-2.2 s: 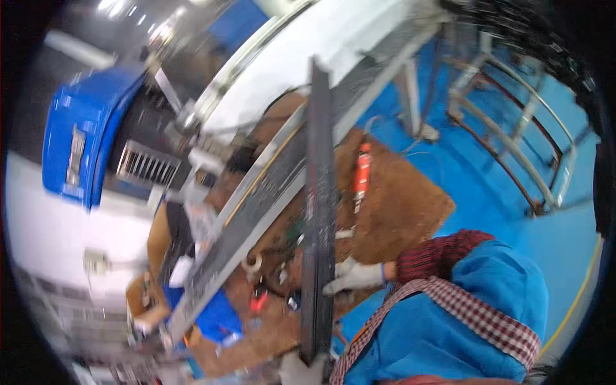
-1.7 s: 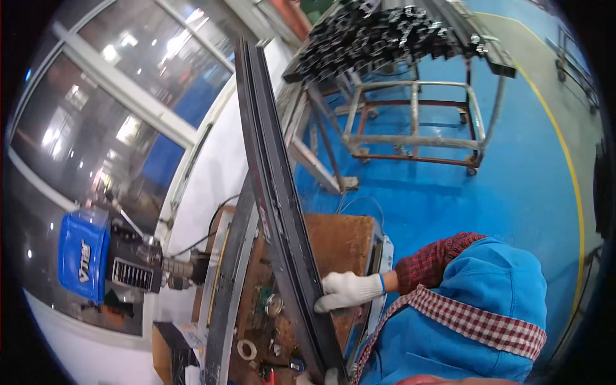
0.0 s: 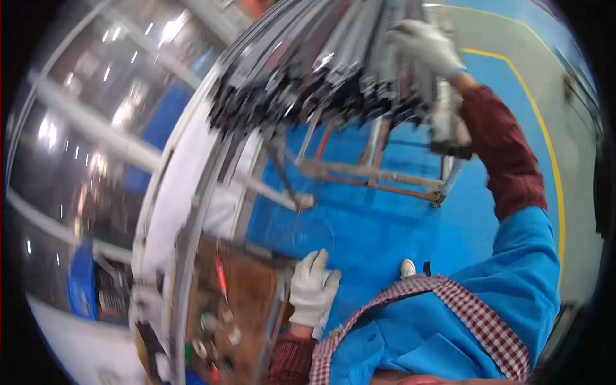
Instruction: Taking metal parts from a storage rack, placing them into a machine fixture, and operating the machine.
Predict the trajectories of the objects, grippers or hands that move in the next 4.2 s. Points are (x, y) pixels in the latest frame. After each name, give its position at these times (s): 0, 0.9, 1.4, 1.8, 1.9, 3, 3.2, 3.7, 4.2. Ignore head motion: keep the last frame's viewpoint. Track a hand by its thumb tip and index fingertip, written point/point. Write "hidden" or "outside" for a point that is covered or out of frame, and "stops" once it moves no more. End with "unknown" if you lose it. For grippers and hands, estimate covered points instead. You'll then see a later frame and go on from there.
long dark metal profile: hidden outside outside outside outside (222, 362) (191, 354) (153, 349) (153, 340)
left hand: (339, 274)/(327, 254) outside outside outside outside outside outside (185, 352)/(175, 345) (177, 339)/(169, 332)
right hand: (397, 37)/(406, 36) outside outside outside outside (245, 285)/(234, 282) (239, 262)/(227, 260) (293, 212)/(273, 207) (242, 208)/(220, 204)

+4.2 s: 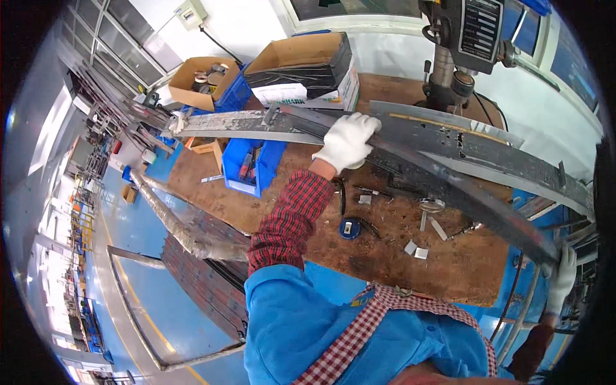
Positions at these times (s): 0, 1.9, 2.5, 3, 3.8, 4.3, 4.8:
long dark metal profile: (435, 177) (440, 129) (433, 128) (435, 130) (433, 128) (443, 137) (436, 130)
drill press feed lever: (539, 77) (533, 56) (529, 83) (522, 96) (528, 87) (514, 35) hidden
left hand: (367, 144)/(375, 126) (344, 118)/(337, 98) (345, 119)/(337, 102) (346, 118)/(339, 104) (345, 120)/(337, 105) (325, 118)/(320, 107) (352, 119)/(346, 108)

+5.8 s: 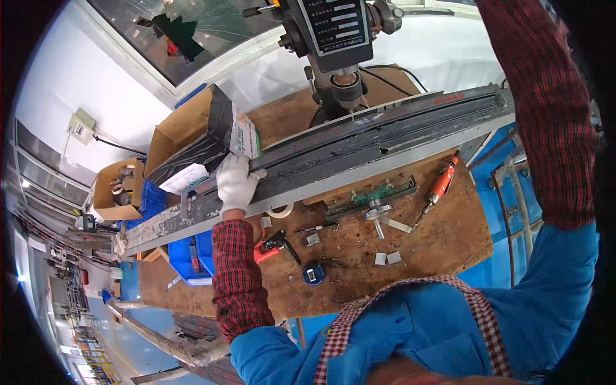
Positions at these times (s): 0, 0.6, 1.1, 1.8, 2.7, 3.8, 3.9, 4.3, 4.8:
long dark metal profile: (348, 131) (347, 135) (335, 142) (340, 141) (346, 132) (416, 213) (431, 211) (575, 218) hidden
drill press feed lever: hidden (426, 8) (416, 48) (413, 58) outside outside stops
left hand: (259, 173)/(248, 166) (261, 167)/(247, 162) (259, 173)/(246, 167) (259, 176)/(246, 166) (260, 174)/(247, 166) (309, 323)/(282, 318) (317, 322)/(292, 311) (382, 294)/(383, 257) unknown
right hand: outside (456, 20)/(476, 29) (440, 72)/(449, 77) (417, 86)/(419, 92) outside (370, 281)/(370, 288) (380, 283)/(379, 288) (546, 272)/(539, 270) unknown

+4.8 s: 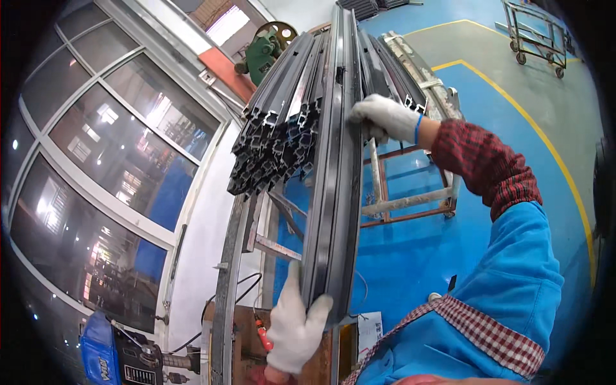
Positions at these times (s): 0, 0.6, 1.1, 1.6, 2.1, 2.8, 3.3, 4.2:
long dark metal profile: (337, 159) (367, 56) (346, 64) hidden hidden hidden hidden hidden
left hand: (324, 299)/(293, 271) (360, 89)/(353, 98) (379, 197)/(373, 184) outside outside outside outside outside
right hand: (354, 118)/(362, 127) (402, 73)/(401, 86) (416, 105)/(406, 112) (394, 339)/(396, 338) outside outside outside outside

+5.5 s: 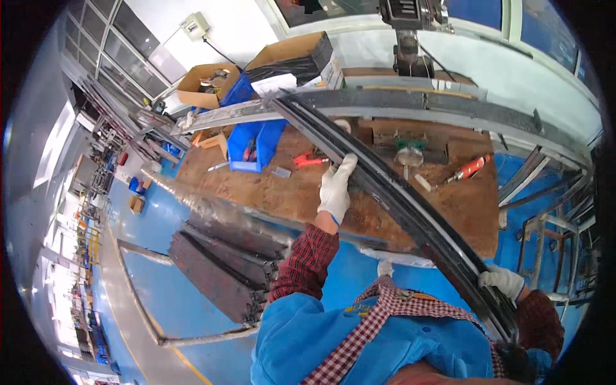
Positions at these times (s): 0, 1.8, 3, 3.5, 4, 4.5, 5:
long dark metal profile: (404, 202) (399, 89) (419, 110) (404, 103) stops
drill press feed lever: hidden (473, 4) hidden (467, 12) (498, 32) (491, 42) (484, 64)
left hand: (345, 159)/(351, 163) (328, 96)/(323, 85) (312, 101)/(307, 90) (317, 100)/(314, 85) stops
right hand: (480, 285)/(475, 281) (517, 123)/(516, 109) (487, 73)/(485, 57) outside (522, 17)/(511, 27) (499, 26)/(491, 29) (467, 69)/(474, 77)

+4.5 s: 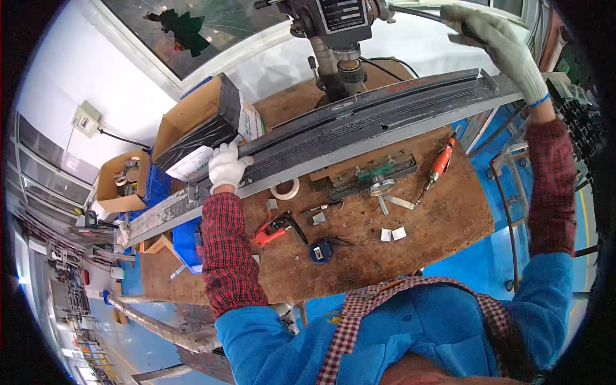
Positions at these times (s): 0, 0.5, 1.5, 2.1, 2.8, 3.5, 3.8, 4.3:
drill press feed lever: (428, 15) (423, 41) (420, 31) (418, 41) (402, 53) (431, 1) outside outside
left hand: (248, 160)/(237, 143) (249, 162)/(236, 149) (248, 161)/(236, 148) (305, 114)/(299, 112) (307, 111)/(303, 116) (314, 116)/(307, 111) (270, 151)/(258, 138) (293, 141)/(281, 130)
right hand: (477, 9)/(462, 14) (428, 66)/(433, 71) (439, 52)/(445, 58) (433, 59)/(437, 61) (403, 61)/(410, 65) outside outside outside

